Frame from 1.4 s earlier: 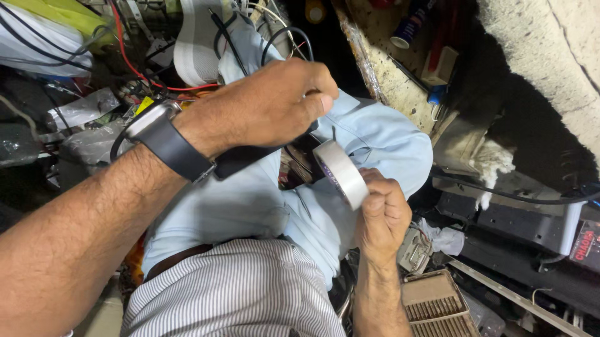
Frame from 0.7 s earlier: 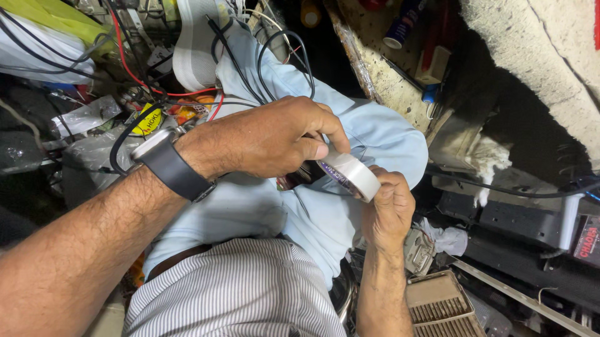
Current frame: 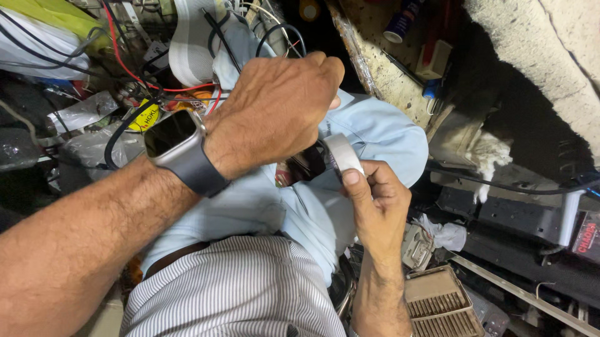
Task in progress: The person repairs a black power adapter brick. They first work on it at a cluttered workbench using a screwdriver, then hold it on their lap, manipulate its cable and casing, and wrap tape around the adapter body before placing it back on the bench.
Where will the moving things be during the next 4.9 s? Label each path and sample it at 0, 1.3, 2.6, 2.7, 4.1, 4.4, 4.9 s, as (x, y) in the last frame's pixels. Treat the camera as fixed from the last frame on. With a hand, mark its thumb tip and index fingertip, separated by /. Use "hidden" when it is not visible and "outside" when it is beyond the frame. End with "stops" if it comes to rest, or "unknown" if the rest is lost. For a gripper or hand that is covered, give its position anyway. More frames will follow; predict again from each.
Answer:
black power adapter brick with cable: (262, 154) (251, 135) (272, 128) (272, 128) (268, 121) stops
roll of clear tape: (342, 163) (309, 162) (304, 159) (304, 159) (295, 154) stops
left hand: (327, 99)/(316, 91) (291, 84)/(274, 91) (279, 138)/(290, 100) (282, 137)/(286, 105) (279, 128)/(274, 103) (315, 116)/(276, 104) (308, 116)/(282, 98)
right hand: (351, 174)/(349, 176) (324, 144)/(319, 169) (313, 144)/(305, 154) (313, 144)/(305, 155) (300, 126)/(299, 151) (298, 125)/(294, 147) (308, 129)/(302, 129)

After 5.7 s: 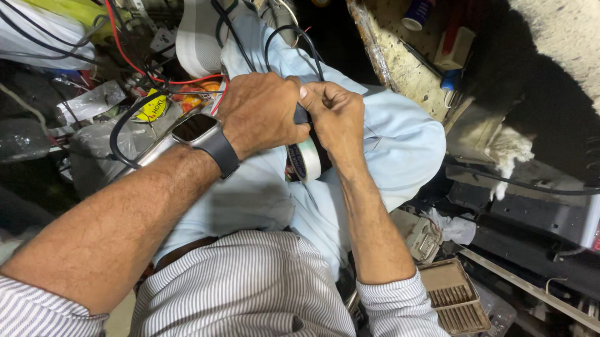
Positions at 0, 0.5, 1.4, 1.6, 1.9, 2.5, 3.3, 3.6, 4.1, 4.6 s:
black power adapter brick with cable: (279, 117) (278, 116) (281, 118) (281, 118) (288, 119) (252, 158) (261, 150) (263, 152) (273, 157) (288, 170)
roll of clear tape: (304, 158) (304, 158) (304, 158) (304, 158) (304, 158) (306, 187) (309, 177) (311, 176) (325, 189) (350, 204)
left hand: (309, 127)/(289, 98) (303, 131)/(283, 101) (313, 129)/(300, 103) (307, 129)/(296, 106) (307, 137)/(294, 111) (301, 153)/(280, 124) (308, 130)/(282, 115) (315, 127)/(276, 127) (331, 103)/(279, 122) (330, 105)/(306, 135)
right hand: (300, 92)/(299, 90) (294, 92)/(297, 90) (308, 113)/(306, 90) (303, 109)/(304, 90) (328, 92)/(312, 90) (345, 182)/(326, 170) (335, 177)/(312, 177) (337, 179)/(315, 195) (346, 195)/(331, 216) (362, 221)/(350, 234)

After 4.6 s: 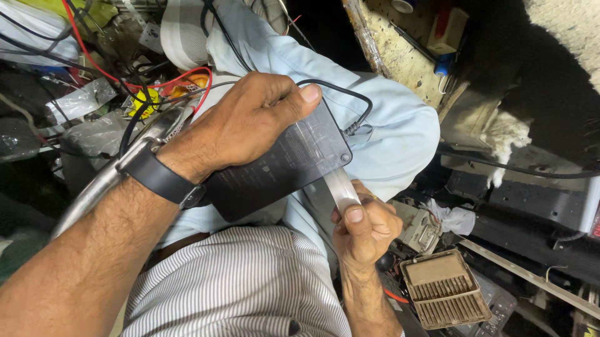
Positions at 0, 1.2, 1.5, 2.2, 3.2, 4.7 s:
black power adapter brick with cable: (277, 161) (279, 185) (277, 181) (288, 178) (297, 152) (269, 158)
roll of clear tape: (343, 195) (338, 215) (339, 208) (348, 205) (349, 182) (324, 168)
left hand: (317, 91)/(295, 125) (324, 123)/(303, 152) (328, 158)/(317, 147) (332, 125)/(302, 146) (294, 177)/(292, 108) (342, 144)/(280, 142)
right hand: (355, 212)/(345, 226) (343, 213)/(335, 218) (346, 210)/(338, 217) (359, 208)/(351, 215) (360, 180)/(352, 205) (342, 154)/(336, 176)

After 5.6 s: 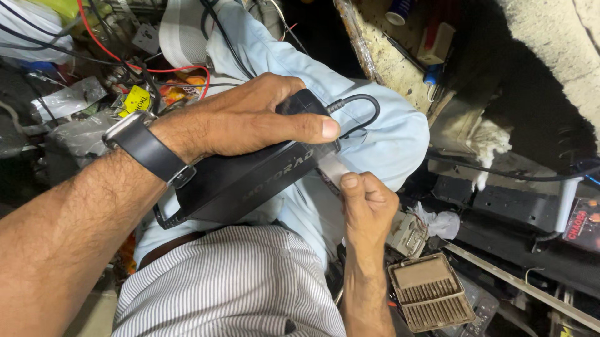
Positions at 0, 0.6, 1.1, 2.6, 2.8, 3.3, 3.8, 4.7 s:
black power adapter brick with cable: (255, 167) (261, 172) (261, 178) (253, 169) (255, 154) (255, 130) (262, 115) (268, 115)
roll of clear tape: (333, 174) (344, 183) (336, 183) (306, 184) (295, 176) (299, 174) (310, 148) (307, 156)
left hand: (331, 132)/(301, 136) (318, 121)/(311, 136) (317, 127)/(299, 145) (303, 111)/(292, 98) (290, 99)/(259, 101) (253, 154)/(256, 85) (284, 142)/(264, 102) (293, 155)/(254, 123)
right hand: (349, 173)/(344, 197) (361, 189)/(348, 189) (345, 174)/(336, 185) (315, 164)/(332, 153) (307, 147)/(322, 146) (316, 149)/(318, 132) (318, 167)/(318, 149) outside/(560, 208)

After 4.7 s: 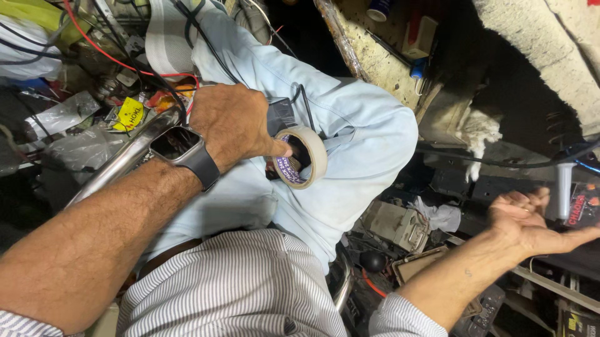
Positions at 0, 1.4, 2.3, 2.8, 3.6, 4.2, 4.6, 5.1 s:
black power adapter brick with cable: (258, 119) (256, 153) (246, 140) (245, 143) (248, 148) (254, 153) stops
roll of clear tape: (299, 157) (276, 204) (264, 195) (265, 197) (305, 201) (451, 29) (443, 22) (443, 22)
soldering iron with pale handle: (564, 180) (360, 169) (547, 271) (572, 201) (567, 180) stops
left hand: (285, 157)/(244, 127) (268, 191)/(239, 147) (260, 189)/(226, 133) (263, 188)/(227, 131) (256, 202)/(242, 136) (290, 147)/(251, 141) (292, 157)/(274, 136) (251, 184)/(257, 101)
right hand: outside/(556, 194) (401, 163)/(379, 168) (581, 293)/(550, 284) outside/(563, 206) (313, 224)/(297, 219) (452, 57)/(469, 40) (460, 87)/(487, 84) (279, 182)/(302, 124)

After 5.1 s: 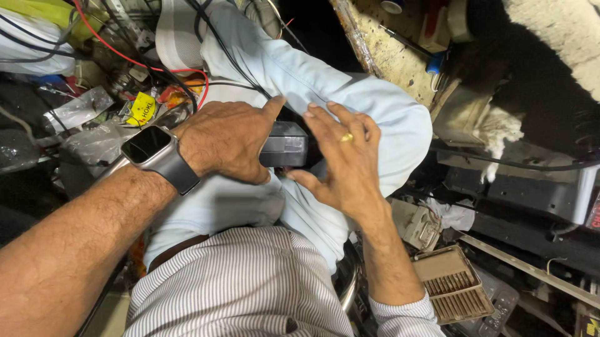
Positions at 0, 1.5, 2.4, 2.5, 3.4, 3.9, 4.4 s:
black power adapter brick with cable: (264, 146) (493, 185) (502, 98) (453, 130) outside outside hidden
left hand: (261, 179)/(268, 97) (423, 224)/(434, 180) unknown
right hand: (289, 178)/(312, 119) (415, 202)/outside (483, 164)/(575, 164) (439, 175)/(553, 158) outside outside outside

